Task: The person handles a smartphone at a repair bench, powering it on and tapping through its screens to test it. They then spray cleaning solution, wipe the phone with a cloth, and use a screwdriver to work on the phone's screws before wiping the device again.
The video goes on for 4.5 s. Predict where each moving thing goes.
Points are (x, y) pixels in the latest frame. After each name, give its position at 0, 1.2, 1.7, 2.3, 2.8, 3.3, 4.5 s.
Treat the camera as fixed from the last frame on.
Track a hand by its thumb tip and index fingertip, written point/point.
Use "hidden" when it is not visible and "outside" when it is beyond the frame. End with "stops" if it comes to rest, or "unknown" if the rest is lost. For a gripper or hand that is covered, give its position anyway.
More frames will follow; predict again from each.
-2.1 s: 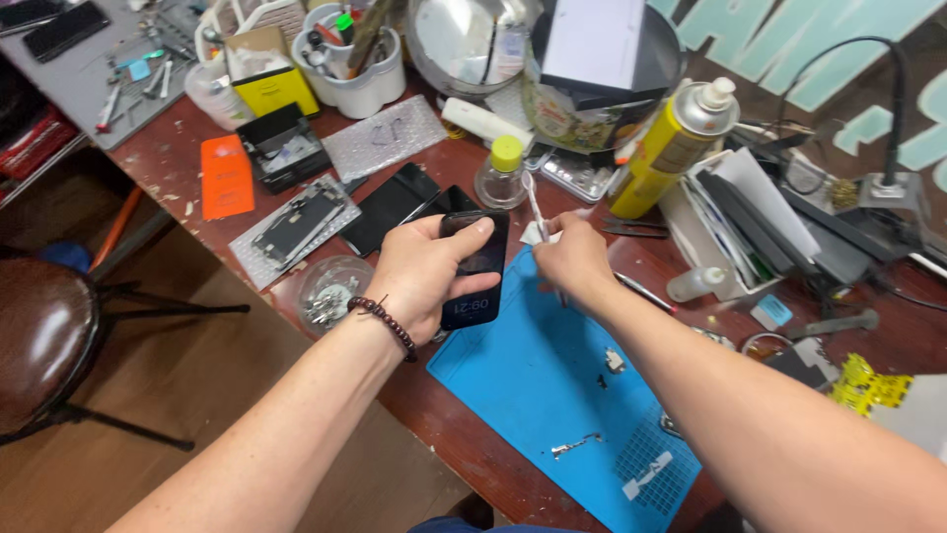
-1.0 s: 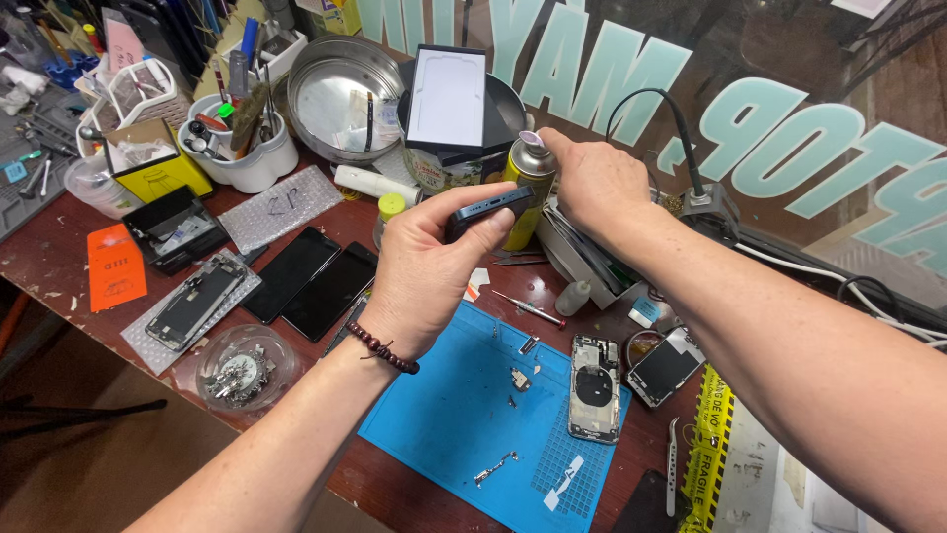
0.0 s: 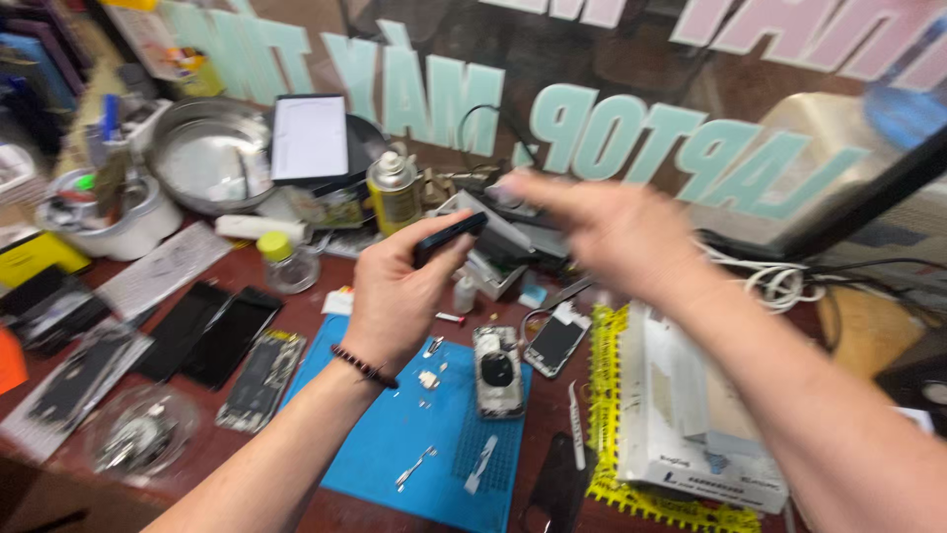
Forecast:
dark blue smartphone: (448, 237) (443, 248) (446, 266) (444, 272) (443, 268) (405, 268) (470, 354)
white toothbrush: (540, 204) (578, 169) (488, 265) (486, 242) (539, 216) (518, 236) (323, 342)
left hand: (470, 243)/(473, 213) (457, 260)/(463, 227) (460, 271)/(466, 243) (460, 282)/(468, 255) (458, 283)/(463, 250) (416, 273)/(420, 246) (475, 298)/(485, 308)
right hand: (553, 233)/(490, 175) (589, 200)/(558, 150) (537, 270)/(457, 212) (535, 252)/(478, 203) (555, 243)/(521, 183) (524, 262)/(499, 221) (493, 299)/(486, 297)

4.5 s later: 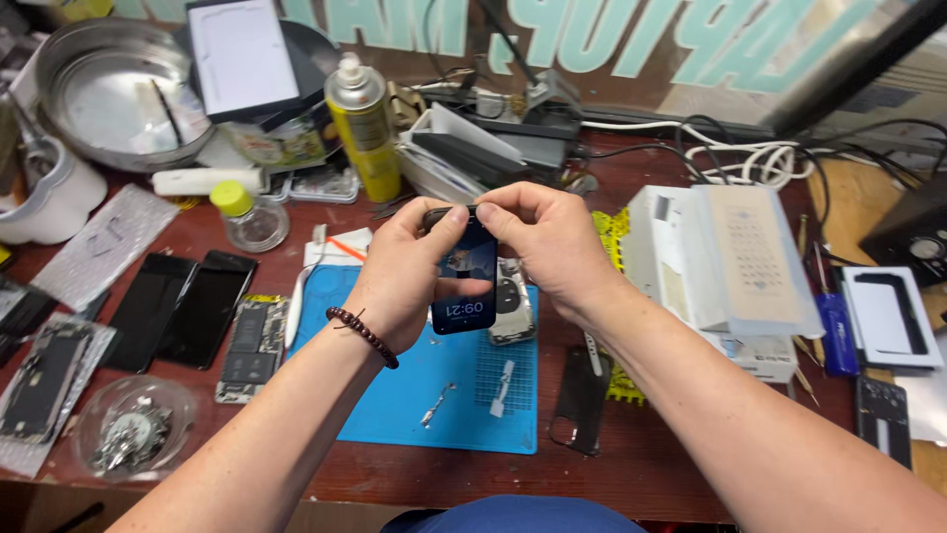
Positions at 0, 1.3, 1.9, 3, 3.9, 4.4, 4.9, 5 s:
dark blue smartphone: (465, 271) (568, 276) (554, 276) (570, 285) (767, 231) (758, 231) (735, 222) (728, 229)
left hand: (460, 208)/(472, 218) (579, 229)/(577, 227) (564, 229)/(564, 231) (586, 241)/(582, 243) (797, 240)/(789, 227) (793, 242)/(782, 235) (767, 216)/(743, 222) (757, 220)/(735, 224)
right hand: (481, 207)/(471, 206) (645, 221)/(639, 211) (652, 218)/(644, 213) (718, 187)/(719, 184) (848, 214)/(834, 201) (844, 227)/(827, 226) (804, 202)/(789, 189) (789, 206)/(773, 195)

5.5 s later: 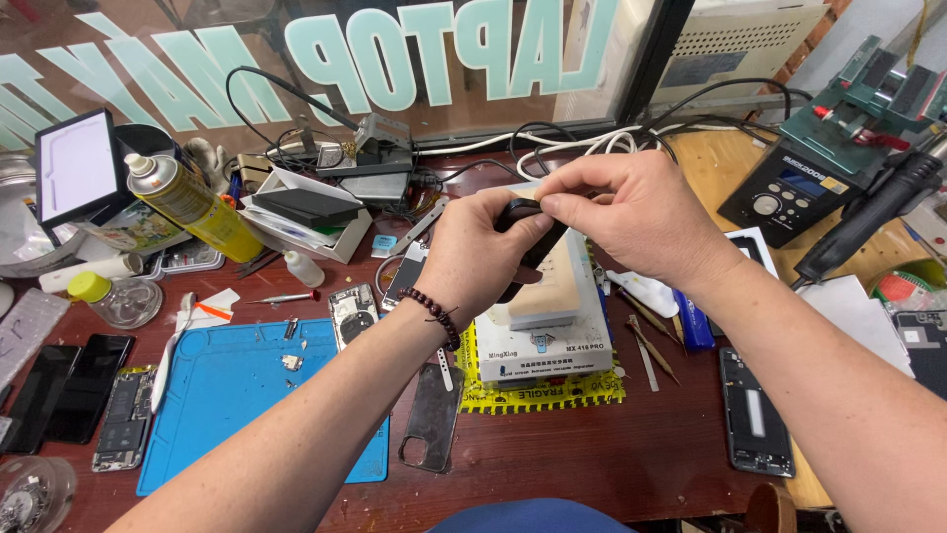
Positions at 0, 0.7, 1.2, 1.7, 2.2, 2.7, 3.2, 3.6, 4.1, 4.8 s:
dark blue smartphone: (530, 231) (542, 225) (547, 226) (549, 231) (547, 240) (547, 245) (551, 252) (553, 241) (540, 255) (532, 255)
left hand: (546, 218)/(547, 220) (552, 216)/(556, 210) (561, 218)/(564, 214) (566, 222)/(566, 224) (566, 205)/(575, 205) (569, 204)/(578, 204) (568, 210)/(578, 208) (563, 207)/(571, 204) (542, 221)/(553, 216) (535, 224)/(544, 222)
right hand: (553, 202)/(544, 197) (571, 181)/(562, 172) (569, 196)/(560, 187) (568, 204)/(562, 201) (573, 200)/(560, 179) (584, 207)/(571, 184) (585, 213)/(573, 181) (709, 190)/(698, 179) (664, 347)/(672, 337) (647, 354)/(669, 353)

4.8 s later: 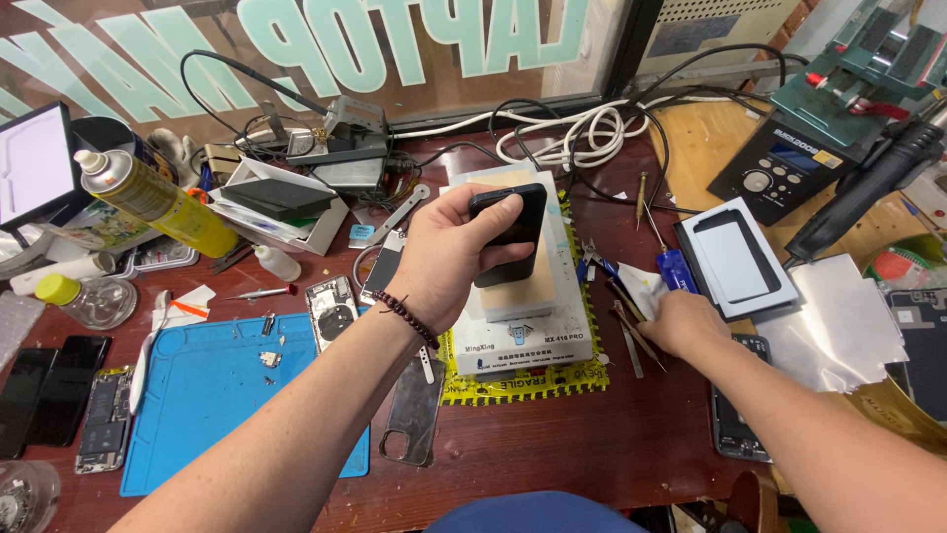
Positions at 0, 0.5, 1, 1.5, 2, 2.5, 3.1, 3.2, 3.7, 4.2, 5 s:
dark blue smartphone: (507, 235) (509, 237) (512, 237) (513, 237) (509, 238) (519, 238) (529, 226) (529, 226) (529, 227) (528, 225) (526, 219)
brass screwdriver with red band: (639, 338) (639, 338) (639, 338) (639, 338) (637, 318) (642, 149) (520, 73) (520, 72) (519, 77) (500, 70) (480, 64)
left hand: (510, 202)/(520, 199) (511, 203)/(521, 201) (513, 204)/(523, 200) (515, 203)/(525, 200) (511, 206)/(522, 200) (520, 207)/(528, 196) (528, 183)/(540, 171) (530, 184)/(542, 171) (529, 184)/(541, 171) (527, 181)/(539, 169) (522, 172)/(531, 162)
right hand: (639, 331)/(662, 329) (678, 298)/(661, 288) (680, 304)/(676, 295) (666, 313)/(682, 291) (643, 315)/(642, 304) (655, 160)/(672, 119) (546, 104)/(604, 8) (549, 106)/(604, 8) (547, 107)/(602, 12) (532, 105)/outside (510, 90)/outside

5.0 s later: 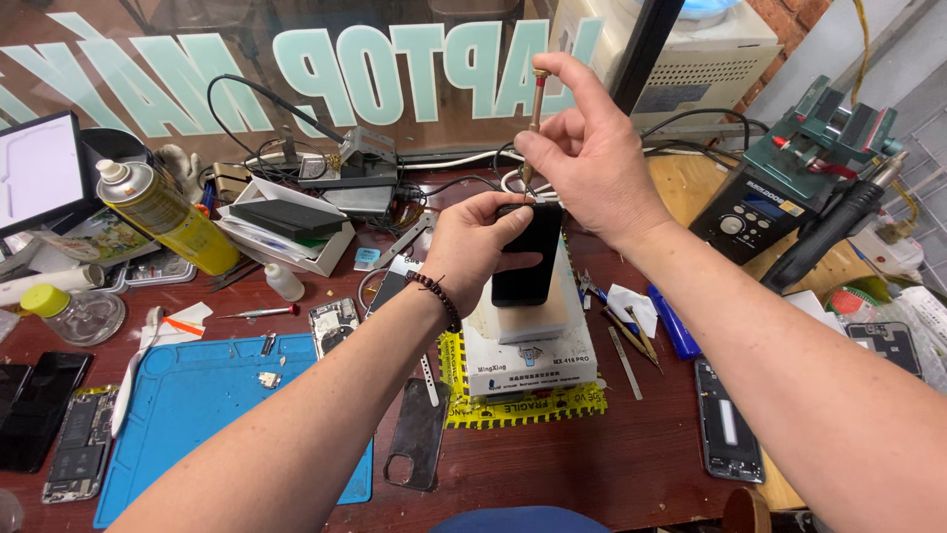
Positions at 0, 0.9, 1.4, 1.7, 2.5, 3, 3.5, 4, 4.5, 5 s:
dark blue smartphone: (527, 255) (526, 256) (527, 256) (526, 255) (526, 258) (526, 257) (528, 249) (529, 207) (522, 205) (401, 270)
brass screwdriver with red band: (533, 129) (533, 130) (536, 132) (530, 131) (535, 135) (531, 135) (615, 130) (596, 189) (558, 196) (499, 160)
left hand: (525, 213)/(533, 204) (526, 214)/(533, 206) (527, 214)/(534, 211) (525, 215)/(532, 211) (526, 217)/(533, 213) (524, 220)/(533, 214) (526, 230)/(533, 212) (521, 222)/(526, 199) (486, 191)/(499, 198) (398, 233)/(409, 230)
right hand: (525, 143)/(540, 59) (530, 141)/(540, 61) (520, 149)/(539, 65) (521, 146)/(533, 66) (519, 154)/(540, 68) (522, 151)/(536, 64) (589, 133)/(585, 108) (554, 220)/(551, 202) (531, 215)/(527, 189) (483, 155)/(478, 158)

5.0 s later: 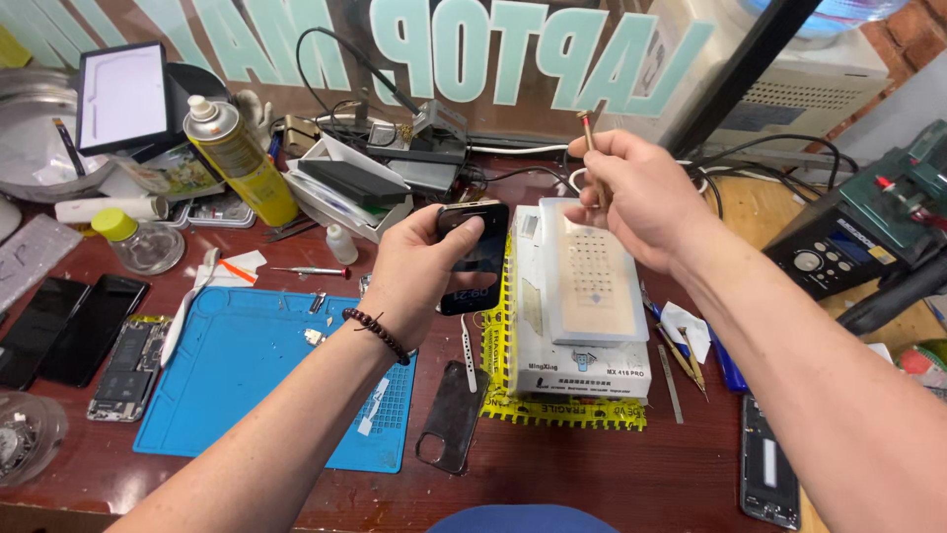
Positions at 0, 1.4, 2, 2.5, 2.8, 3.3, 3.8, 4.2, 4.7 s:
dark blue smartphone: (472, 259) (516, 254) (592, 263) (585, 263) (589, 263) stops
brass screwdriver with red band: (595, 163) (617, 137) (712, 187) (683, 182) (687, 180) (672, 191) (671, 192) (670, 193) (677, 183)
left hand: (477, 221)/(486, 219) (523, 213)/(527, 216) (609, 227)/(613, 222) (607, 226)/(608, 222) (611, 232)/(611, 222) (617, 231)/(618, 224) (620, 229)/(618, 223) (617, 229)/(618, 223) (621, 229)/(628, 213)
right hand: (576, 154)/(568, 156) (626, 126)/(627, 122) (728, 174)/(722, 176) (694, 174)/(692, 172) (691, 174)/(691, 170) (673, 181)/(697, 168) (671, 184)/(694, 167) (670, 184)/(694, 166) (676, 178)/(729, 137)

